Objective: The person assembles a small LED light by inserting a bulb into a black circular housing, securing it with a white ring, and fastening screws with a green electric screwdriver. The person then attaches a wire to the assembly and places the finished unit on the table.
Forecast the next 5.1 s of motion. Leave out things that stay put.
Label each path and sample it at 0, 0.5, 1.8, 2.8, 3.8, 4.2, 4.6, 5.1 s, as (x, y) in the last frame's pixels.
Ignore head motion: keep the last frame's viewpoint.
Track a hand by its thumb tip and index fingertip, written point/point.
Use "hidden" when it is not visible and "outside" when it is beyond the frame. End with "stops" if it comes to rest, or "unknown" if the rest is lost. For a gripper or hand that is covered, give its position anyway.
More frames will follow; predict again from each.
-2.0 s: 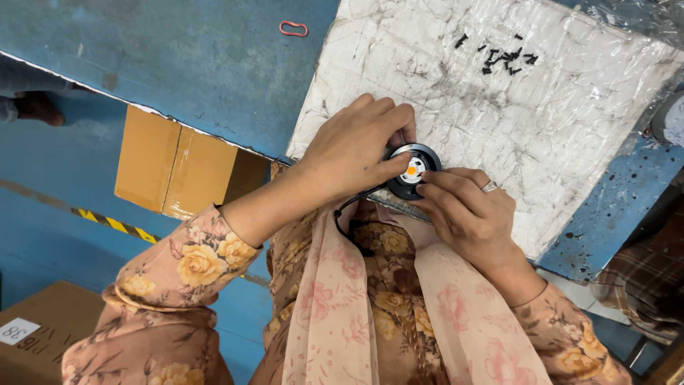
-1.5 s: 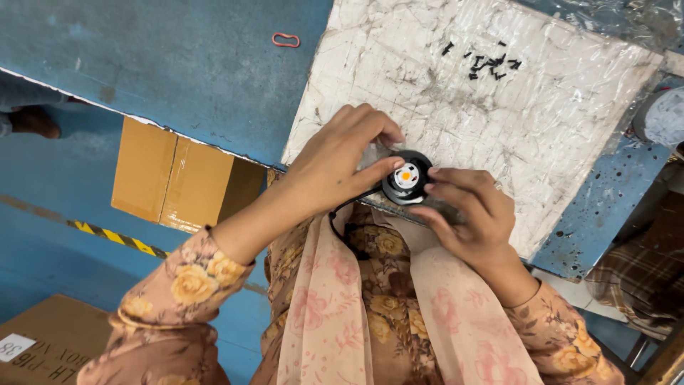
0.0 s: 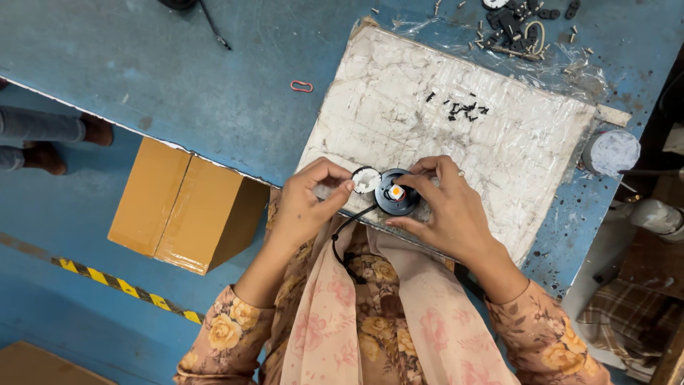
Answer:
white plastic retaining ring: (366, 180) (368, 182) (397, 192) (395, 198) stops
left hand: (352, 185)/(349, 182) (352, 188)/(351, 181) (378, 206)/(384, 198) (383, 205)/(390, 184) (377, 200)/(387, 194) (387, 208)/(397, 187) (388, 217)/(385, 192) (388, 213)/(390, 191)
right hand: (391, 223)/(401, 178) (387, 223)/(402, 182) (416, 203)/(421, 181) (388, 230)/(411, 172) (389, 232)/(410, 178) stops

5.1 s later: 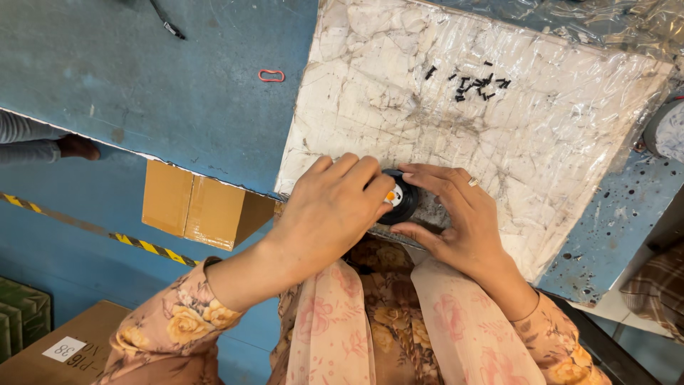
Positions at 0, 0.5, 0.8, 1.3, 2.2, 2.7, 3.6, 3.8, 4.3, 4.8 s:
black circular LED housing with cable: (395, 197) (394, 198) (395, 197) (397, 199) (396, 198) (392, 200) (395, 202) (395, 201) (395, 205) (401, 210)
white plastic retaining ring: (394, 195) (394, 197) (396, 196) (396, 198) (394, 197) (392, 200) (394, 200) (395, 200) (394, 203) (399, 208)
left hand: (385, 212)/(386, 187) (375, 205)/(385, 189) (373, 205)/(381, 192) (375, 202)/(380, 191) (389, 202)/(390, 173) (367, 245)/(384, 214) (368, 221)/(385, 218) (371, 226)/(388, 218) (364, 228)/(391, 219) (371, 218)/(385, 219)
right hand: (391, 230)/(408, 175) (391, 229)/(408, 176) (390, 229)/(407, 176) (392, 230)/(409, 196) (391, 228)/(406, 194) (394, 230)/(418, 186) (397, 231)/(416, 190) (397, 231)/(414, 187) (396, 234)/(413, 181) (402, 238)/(412, 187)

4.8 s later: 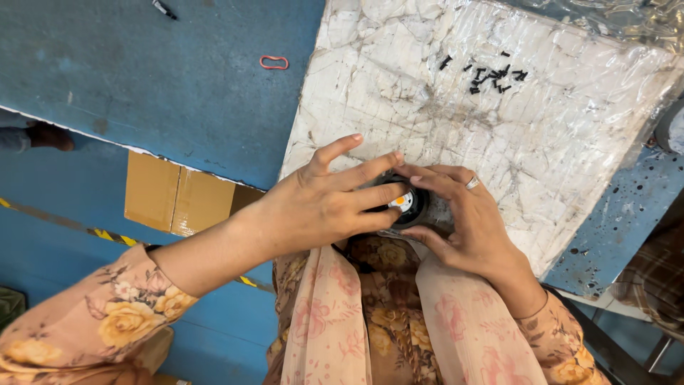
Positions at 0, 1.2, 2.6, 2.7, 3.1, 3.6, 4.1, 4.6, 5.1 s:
black circular LED housing with cable: (404, 202) (402, 203) (400, 200) (396, 198) (404, 188) (404, 186) (408, 185) stops
white plastic retaining ring: (402, 200) (401, 201) (401, 199) (397, 196) (404, 187) stops
small black screw: hidden hidden hidden hidden (511, 75) (447, 179) (418, 191) hidden hidden
left hand: (373, 210)/(387, 212) (373, 218)/(398, 213) (384, 236)/(387, 219) (385, 229)/(384, 217) (389, 220)/(394, 206) (389, 218)/(395, 202) (394, 215)/(397, 200) stops
right hand: (404, 232)/(417, 178) (398, 235)/(419, 174) (401, 232)/(425, 182) (415, 228)/(431, 181) (513, 87)/(521, 72) (454, 184)/(450, 176) (429, 198)/(429, 182) (528, 239)/(535, 216) outside/(676, 306)

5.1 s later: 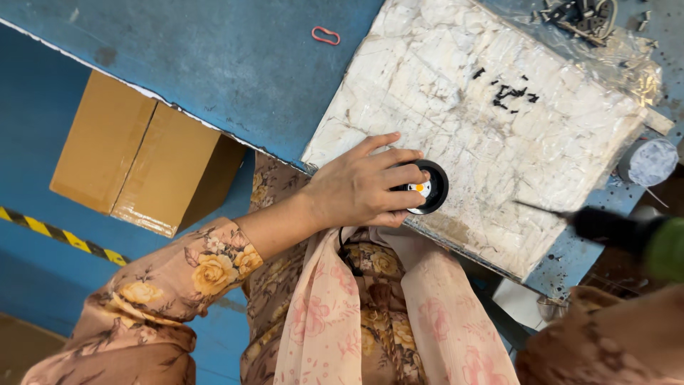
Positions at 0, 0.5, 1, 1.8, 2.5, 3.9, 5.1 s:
black circular LED housing with cable: (423, 187) (423, 186) (423, 187) (424, 189) (421, 184) (417, 176) (443, 190)
white plastic retaining ring: (420, 187) (420, 187) (420, 187) (421, 188) (418, 183) (416, 176) (445, 189)
green electric screwdriver: (654, 242) (568, 237) (560, 232) (551, 217) (533, 197) (628, 256) hidden
left hand: (403, 216)/(417, 199) (401, 220)/(416, 199) (398, 221)/(414, 201) (405, 217)/(417, 200) (403, 218)/(417, 198) (422, 224)/(402, 140) (420, 225)/(450, 204)
right hand: (647, 293)/(637, 291) (678, 300)/(644, 296) (626, 284)/(645, 286) (591, 257)/(625, 262) (584, 216)/(605, 226) outside/(668, 271) (432, 222)/(474, 172)

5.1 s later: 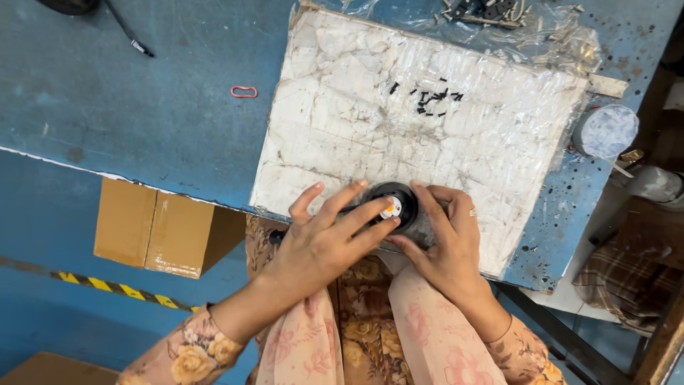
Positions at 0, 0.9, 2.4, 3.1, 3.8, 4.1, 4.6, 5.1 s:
small black screw: hidden hidden hidden hidden hidden hidden (436, 111) (399, 202)
left hand: (373, 247)/(395, 223) (372, 232)/(393, 222) (370, 235)/(384, 227) (377, 240)/(375, 230) (372, 237)/(382, 221) (369, 238)/(385, 221) (369, 236)/(387, 218) (371, 233)/(385, 216)
right hand: (393, 238)/(418, 185) (390, 240)/(408, 187) (389, 241)/(410, 187) (390, 240)/(407, 187) (391, 239)/(407, 185) (406, 225)/(420, 175) (441, 117)/(445, 105) (409, 212)/(403, 197)

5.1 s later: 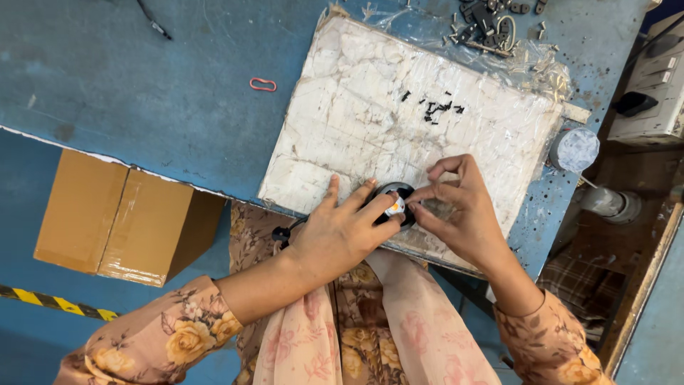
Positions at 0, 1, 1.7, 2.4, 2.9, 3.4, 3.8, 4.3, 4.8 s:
green electric screwdriver: hidden hidden (560, 234) (541, 234) (545, 235) (541, 243) (549, 234) (538, 229) (521, 218)
right hand: (416, 213)/(412, 198) (444, 211)/(438, 189) (639, 301)/(628, 284) (590, 289)/(619, 279) (579, 296)/(617, 284) (596, 298)/(622, 290) (662, 304)/(634, 288) (644, 275)/(628, 284) (576, 263)/(602, 270)

